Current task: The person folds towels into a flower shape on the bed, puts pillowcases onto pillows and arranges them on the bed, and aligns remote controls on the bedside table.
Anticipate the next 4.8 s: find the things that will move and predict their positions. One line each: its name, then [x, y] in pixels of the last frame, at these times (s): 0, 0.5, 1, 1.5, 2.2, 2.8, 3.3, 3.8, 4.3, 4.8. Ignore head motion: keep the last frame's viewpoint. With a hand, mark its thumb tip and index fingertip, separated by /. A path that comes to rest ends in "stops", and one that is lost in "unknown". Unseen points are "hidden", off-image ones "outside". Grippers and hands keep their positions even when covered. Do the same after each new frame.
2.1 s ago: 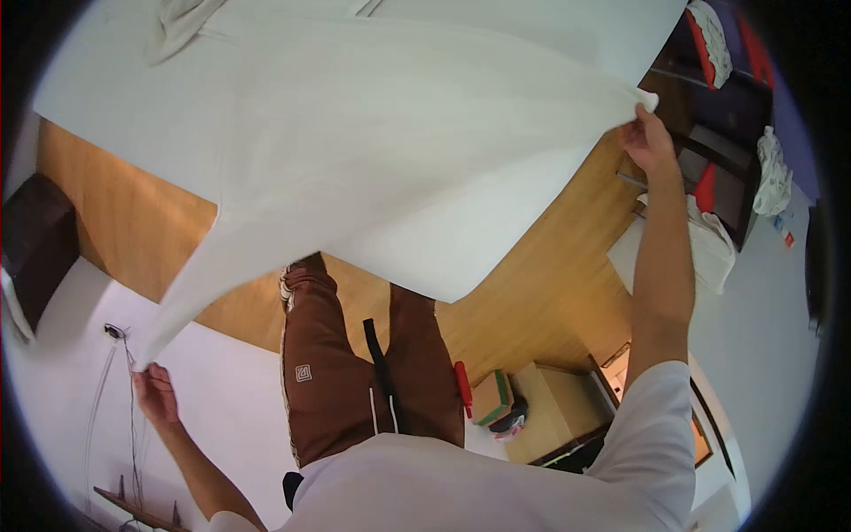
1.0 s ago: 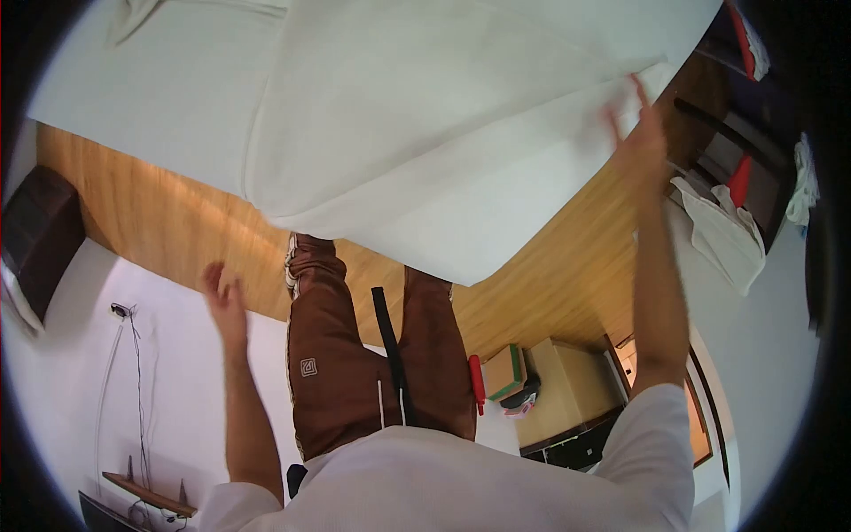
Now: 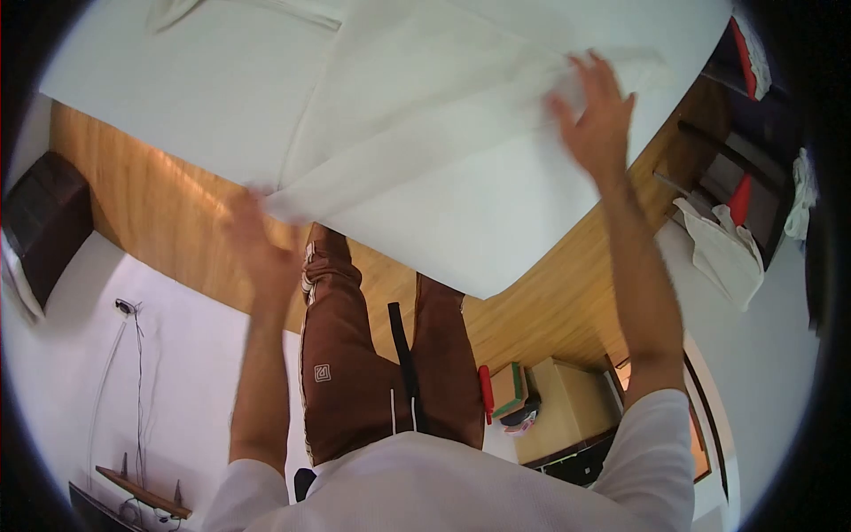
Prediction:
white towel: [439, 113] [410, 87] [372, 84] [384, 90] [346, 49] [299, 88] [277, 105] [296, 92] [317, 77] [299, 85]
left hand: [290, 218]/[278, 188] [262, 197]/[268, 162] [290, 154]/[271, 108] [171, 155]/[176, 155] [214, 175]/[218, 148] [164, 267]/[176, 262] [174, 208]/[175, 195] [189, 183]/[187, 177] [225, 133]/[205, 135] [242, 94]/[236, 87]
right hand: [548, 103]/[557, 62] [502, 70]/[497, 52] [389, 120]/[405, 63] [401, 115]/[398, 62] outside [177, 279]/[155, 244] [200, 195]/[199, 192] [195, 216]/[197, 186] [208, 183]/[223, 148] [240, 133]/[267, 117]

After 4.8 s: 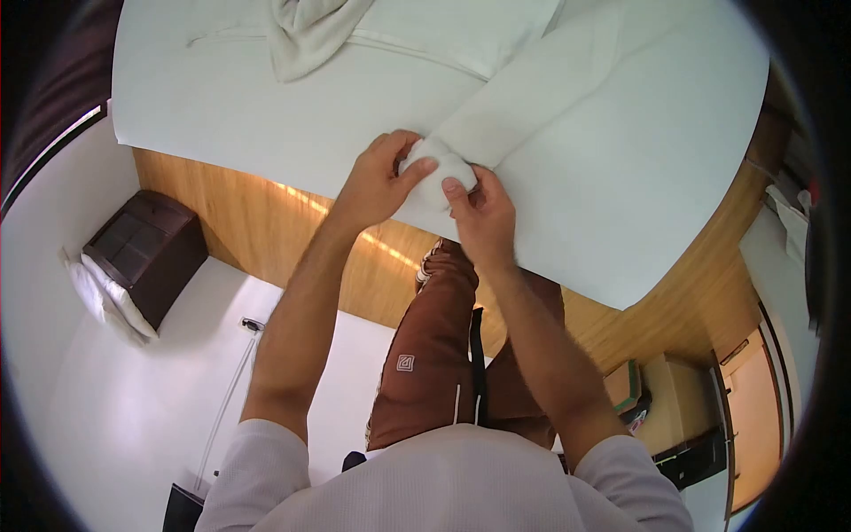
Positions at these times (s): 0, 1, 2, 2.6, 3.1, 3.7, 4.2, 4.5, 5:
white towel: [472, 140] [602, 60] [660, 7] [659, 199] [559, 337] [543, 353] [485, 306] [312, 220] [212, 1]
left hand: [435, 159]/[418, 147] [598, 29]/[551, 34] [669, 31]/outside [664, 188]/[647, 131] [557, 292]/[560, 263] [525, 330]/[540, 289] [477, 258]/[478, 209] [298, 152]/[303, 129] outside
right hand: [437, 194]/[454, 175] [619, 78]/[634, 72] outside/[684, 0] [681, 145]/[681, 125] [572, 278]/[570, 262] [552, 326]/[550, 293] [497, 278]/[494, 233] [347, 196]/[330, 153] outside

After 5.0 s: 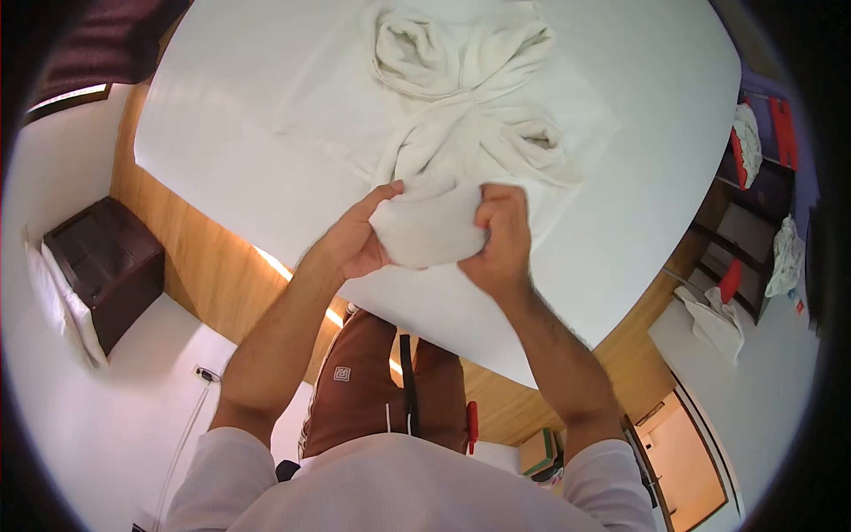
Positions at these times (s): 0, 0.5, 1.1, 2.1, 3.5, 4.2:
white towel: [428, 226] [468, 87] [475, 116] stops
left hand: [406, 187]/[414, 186] [462, 76]/[446, 52] [437, 79]/[427, 58] [375, 15]/[367, 31] [338, 376]/[335, 370] [545, 452]/[548, 445]
right hand: [466, 228]/[484, 214] [485, 138]/[504, 112] [493, 173]/[512, 152] [464, 412]/[463, 410] [457, 461]/[456, 456] [482, 488]/[480, 485]

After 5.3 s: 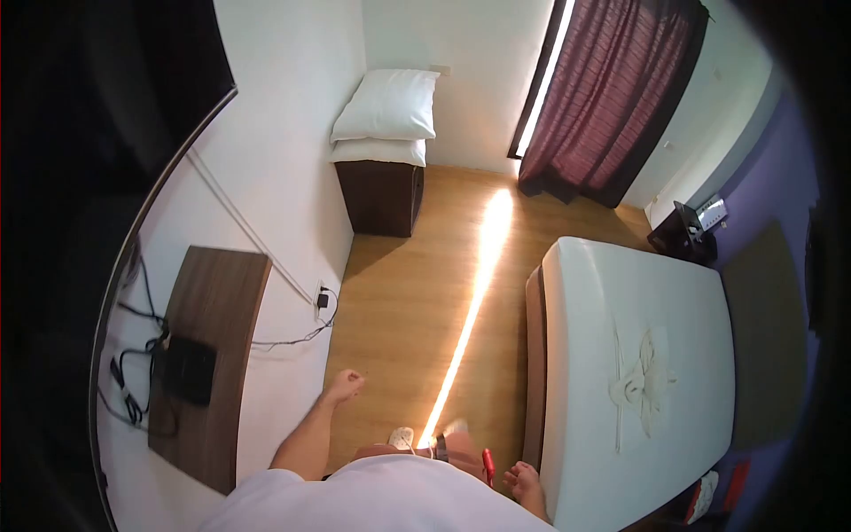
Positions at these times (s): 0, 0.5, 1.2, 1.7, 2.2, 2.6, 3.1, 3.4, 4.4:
white pillow: [388, 105] [388, 105] [395, 116] [410, 97] [502, 105] [661, 384] hidden hidden hidden
white pillow: [380, 152] [380, 152] [361, 188] [392, 174] [438, 156] [734, 260] hidden hidden [733, 482]
left hand: [363, 378]/[361, 378] [373, 200]/[373, 210] [374, 123]/[380, 139] [395, 80]/[387, 91] [512, 53]/[509, 54] [688, 319]/[700, 321] unknown
right hand: [518, 464]/[518, 464] [544, 299]/[541, 306] [510, 263]/[508, 267] [493, 249]/[492, 255] [477, 366]/[475, 368] [625, 480]/[661, 501] unknown

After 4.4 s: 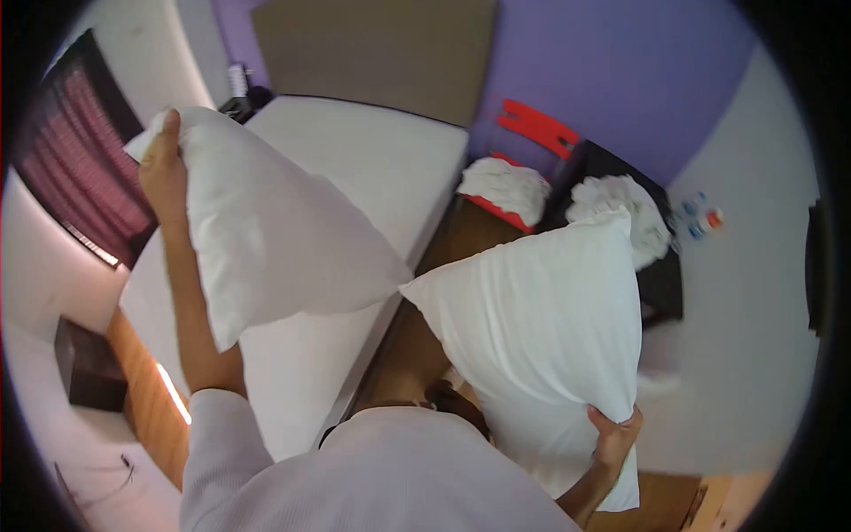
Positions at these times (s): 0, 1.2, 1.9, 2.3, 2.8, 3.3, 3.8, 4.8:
white pillow: [545, 339] [453, 132] [382, 190] [383, 215] stops
white pillow: [273, 226] [269, 116] [284, 151] stops
white pillowcase: [505, 186] [505, 186] [505, 186] [505, 186] [500, 183] [506, 148] [524, 89] [449, 40]
left hand: [173, 127]/[180, 121] [241, 112]/[244, 120] [346, 177]/[344, 191] [361, 216]/[347, 220] [410, 242]/[398, 250] [433, 180]/[426, 183] [490, 99]/[482, 93] [370, 61]/[365, 55]
right hand: [592, 410]/[604, 391] [465, 110]/[478, 107] [398, 132]/[402, 140] [484, 187]/[491, 185] [492, 188]/[498, 190] [539, 133]/[537, 134] [538, 67]/[540, 64] outside

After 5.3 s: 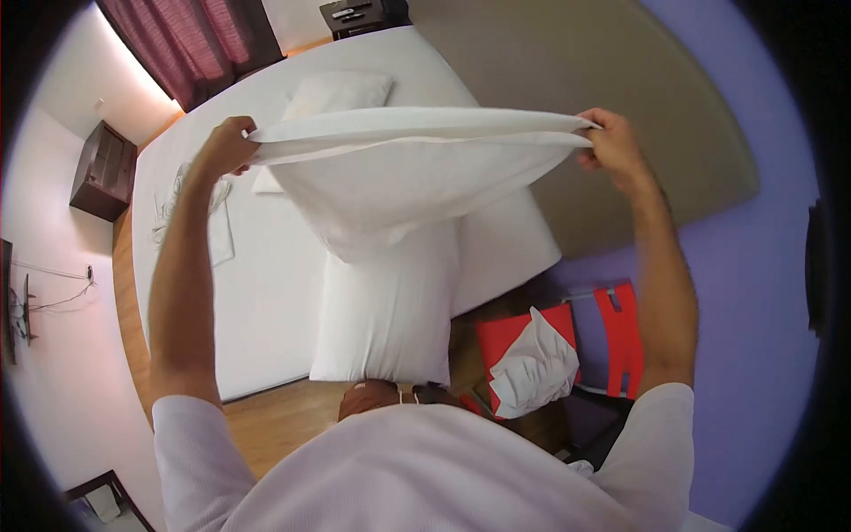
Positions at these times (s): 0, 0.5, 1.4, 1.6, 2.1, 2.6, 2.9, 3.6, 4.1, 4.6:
white pillow: [388, 299] [388, 299] [388, 299] [388, 299] [388, 299] [388, 299] [394, 275] [395, 276] [388, 286] [361, 307]
white pillowcase: [412, 173] [393, 101] [414, 149] [413, 171] [405, 217] [399, 245] [398, 234] [391, 279] [378, 370] [316, 352]
left hand: [256, 142]/[255, 137] [273, 139]/[277, 111] [348, 110]/[356, 108] [362, 155]/[364, 158] [329, 225]/[330, 230] [316, 316]/[320, 321] [326, 303]/[330, 308] [227, 267]/[248, 253] [217, 273]/[224, 253] [123, 266]/[123, 258]
right hand: [589, 132]/[576, 125] [576, 148]/[582, 146] [486, 134]/[484, 132] [464, 172]/[461, 174] [455, 253]/[452, 257] [449, 313]/[446, 317] [454, 322]/[452, 329] [571, 272]/[560, 253] [528, 280]/[523, 263] [595, 255]/[585, 253]

